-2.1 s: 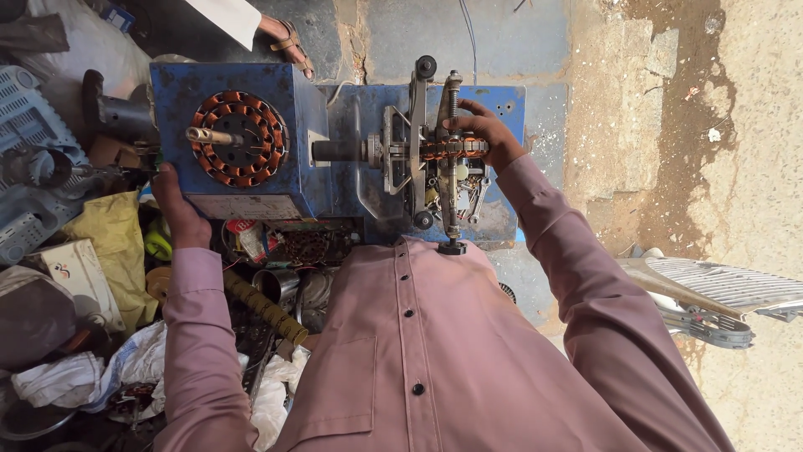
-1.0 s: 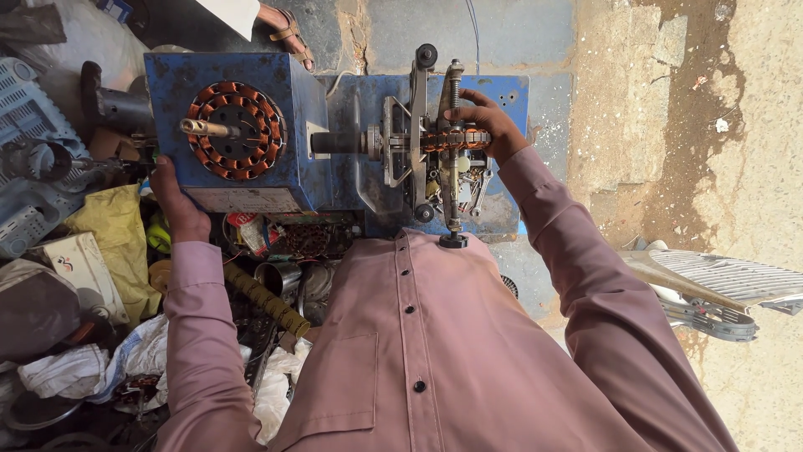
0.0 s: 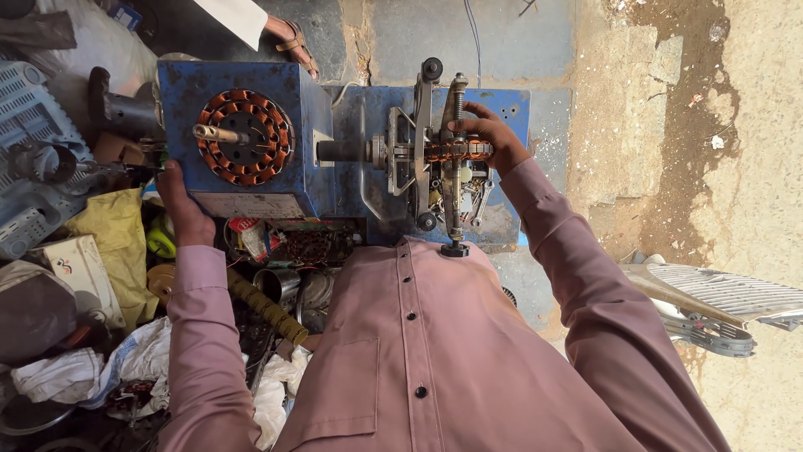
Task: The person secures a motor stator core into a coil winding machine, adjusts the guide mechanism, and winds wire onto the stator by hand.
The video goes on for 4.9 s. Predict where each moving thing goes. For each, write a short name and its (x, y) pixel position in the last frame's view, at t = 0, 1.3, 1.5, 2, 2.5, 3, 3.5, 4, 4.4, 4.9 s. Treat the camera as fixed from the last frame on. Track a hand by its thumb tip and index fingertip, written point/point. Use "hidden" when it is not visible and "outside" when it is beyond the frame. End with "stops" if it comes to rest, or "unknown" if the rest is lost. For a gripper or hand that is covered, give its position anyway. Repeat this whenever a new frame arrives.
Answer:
copper-wound stator core on a steel shaft: (457, 149) (455, 147) (457, 146) (437, 155) (428, 155) (424, 149) (429, 145) (433, 143) (437, 148) (437, 149)
left hand: (169, 167)/(174, 161) (166, 163)/(172, 154) (165, 172)/(169, 160) (138, 157)/(150, 124) (138, 153)/(144, 123) (136, 163)/(140, 136) (129, 171)/(131, 142) (122, 159)/(133, 139) stops
right hand: (455, 126)/(456, 104) (455, 124)/(457, 100) (456, 123)/(455, 102) (446, 134)/(442, 110) (432, 137)/(430, 113) (430, 132)/(428, 109) (435, 126)/(433, 102) (436, 123)/(435, 100) (442, 125)/(436, 103) (441, 127)/(439, 105)

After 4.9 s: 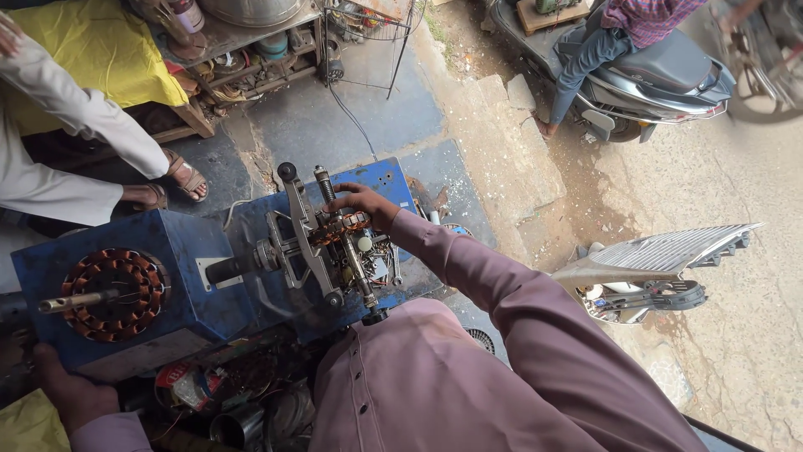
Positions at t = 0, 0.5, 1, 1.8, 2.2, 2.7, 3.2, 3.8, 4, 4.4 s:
copper-wound stator core on a steel shaft: (340, 227) (340, 226) (338, 225) (337, 228) (338, 232) (345, 227) (359, 215) (355, 219) (356, 221) (355, 214)
left hand: (38, 349)/(50, 329) (43, 350)/(56, 329) (39, 355)/(52, 333) (40, 355)/(45, 335) (46, 348)/(57, 322) (57, 345)/(63, 328) (36, 356)/(46, 338) (313, 258)/(301, 245) (354, 262)/(353, 252) (352, 243)/(349, 244)
right hand: (330, 209)/(328, 192) (332, 209)/(327, 192) (329, 209)/(327, 192) (327, 211)/(323, 195) (340, 194)/(346, 188) (348, 226)/(368, 189) (351, 231)/(365, 192) (368, 207)/(368, 199) (385, 204)/(380, 196) (369, 239)/(364, 222)

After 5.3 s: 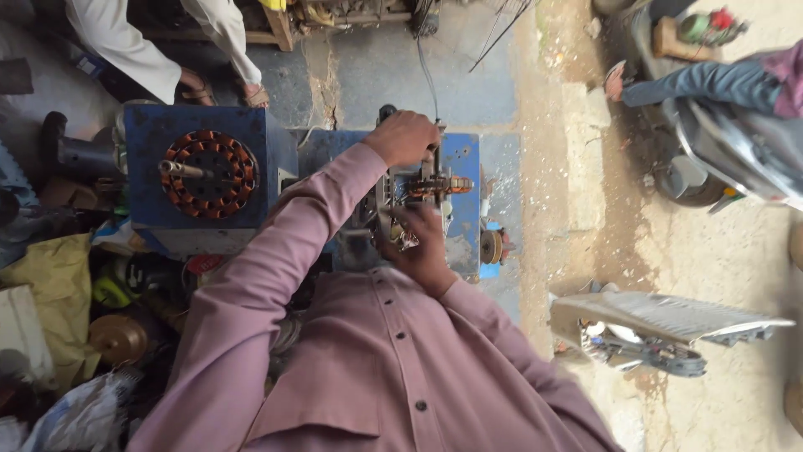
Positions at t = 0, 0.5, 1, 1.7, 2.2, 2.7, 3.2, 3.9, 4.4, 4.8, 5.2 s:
copper-wound stator core on a steel shaft: (439, 185) (438, 171) (430, 177) (407, 177) (407, 176) (419, 183) (417, 179) stops
left hand: (429, 158)/(428, 150) (423, 120)/(416, 132) (417, 114)/(420, 120) (412, 114)/(414, 120) (413, 118)/(415, 119) (50, 211)/(6, 209) (122, 192)/(130, 187) (128, 206)/(135, 199) (187, 262)/(160, 259) (295, 261)/(327, 261) (315, 252)/(321, 252)
right hand: (391, 232)/(400, 205) (475, 161)/(466, 162) (440, 182)/(454, 176) (424, 175)/(418, 175) (416, 179)/(413, 180) (444, 117)/(420, 139) (430, 125)/(425, 133) (423, 120)/(419, 129) (425, 119)/(419, 130) (430, 123)/(422, 135) (408, 143)/(418, 141)

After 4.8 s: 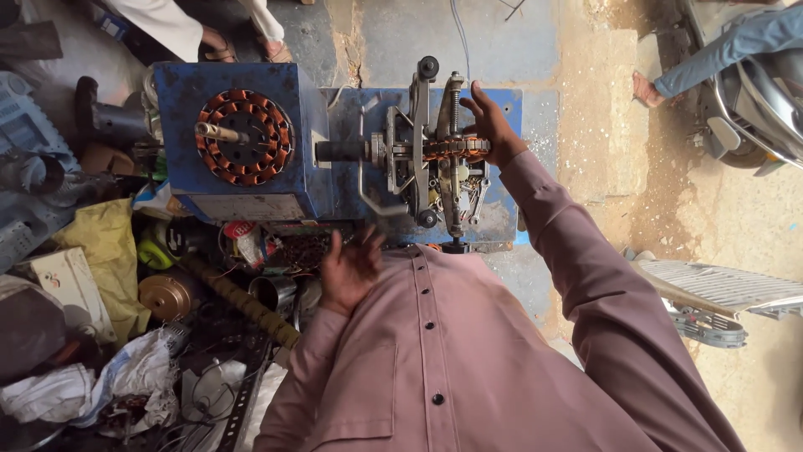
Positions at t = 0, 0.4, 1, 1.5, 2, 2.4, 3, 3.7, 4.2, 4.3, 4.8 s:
left hand: (335, 231)/(368, 231) (347, 222)/(352, 222) (361, 225)/(352, 226) (276, 229)/(272, 224) (178, 159)/(187, 154) stops
right hand: (477, 82)/(462, 97) (451, 105)/(457, 103) (450, 104)/(452, 104) (452, 100)/(446, 104) (453, 113)/(453, 99) stops

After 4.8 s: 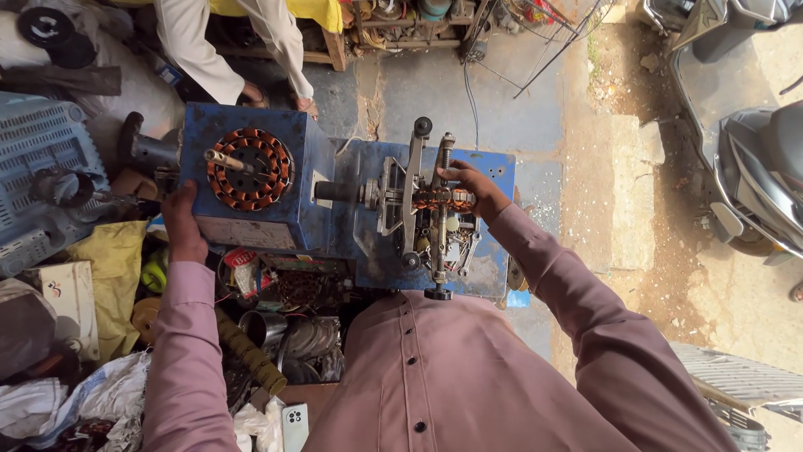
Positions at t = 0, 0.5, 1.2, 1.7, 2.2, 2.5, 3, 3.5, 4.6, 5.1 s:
copper-wound stator core on a steel shaft: (444, 198) (444, 198) (445, 198) (447, 198) (442, 197) (444, 197) (430, 195) (432, 199) (422, 198) (434, 199)
left hand: (189, 184)/(199, 183) (190, 186)/(200, 185) (188, 187)/(196, 186) (194, 183)/(205, 181) (189, 180)/(201, 180) (192, 177)/(203, 176) (165, 182)/(170, 174) (164, 178)/(170, 168) (148, 189)/(160, 176) (163, 182)/(165, 169)
right hand: (441, 170)/(446, 161) (440, 170)/(448, 160) (440, 170)/(445, 162) (444, 170)/(448, 162) (439, 169)/(448, 161) (442, 169)/(450, 163) (432, 167)/(435, 159) (433, 171)/(433, 160) (427, 173)/(429, 160) (439, 174)/(439, 159)

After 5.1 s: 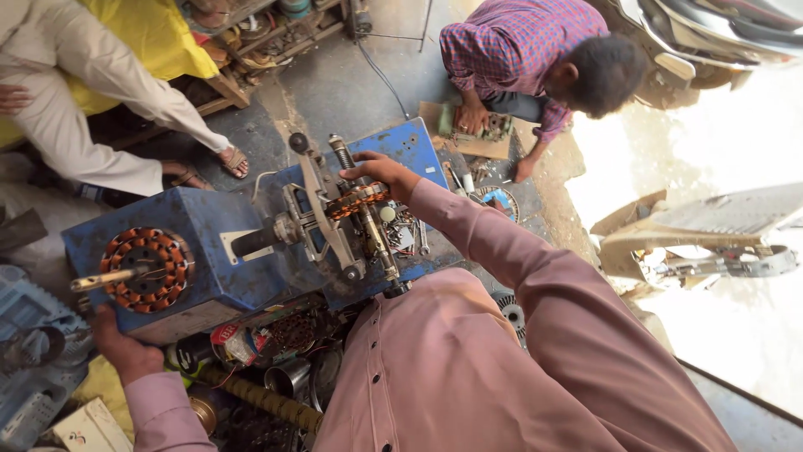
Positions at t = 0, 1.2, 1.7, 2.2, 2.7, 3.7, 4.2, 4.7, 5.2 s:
left hand: (102, 307)/(105, 293) (99, 324)/(100, 304) (116, 303)/(130, 297) (119, 303)/(135, 296) (126, 303)/(140, 298) (125, 299)/(131, 296) (125, 302)/(127, 302) stops
right hand: (344, 176)/(347, 160) (331, 187)/(333, 168) (340, 177)/(341, 164) stops

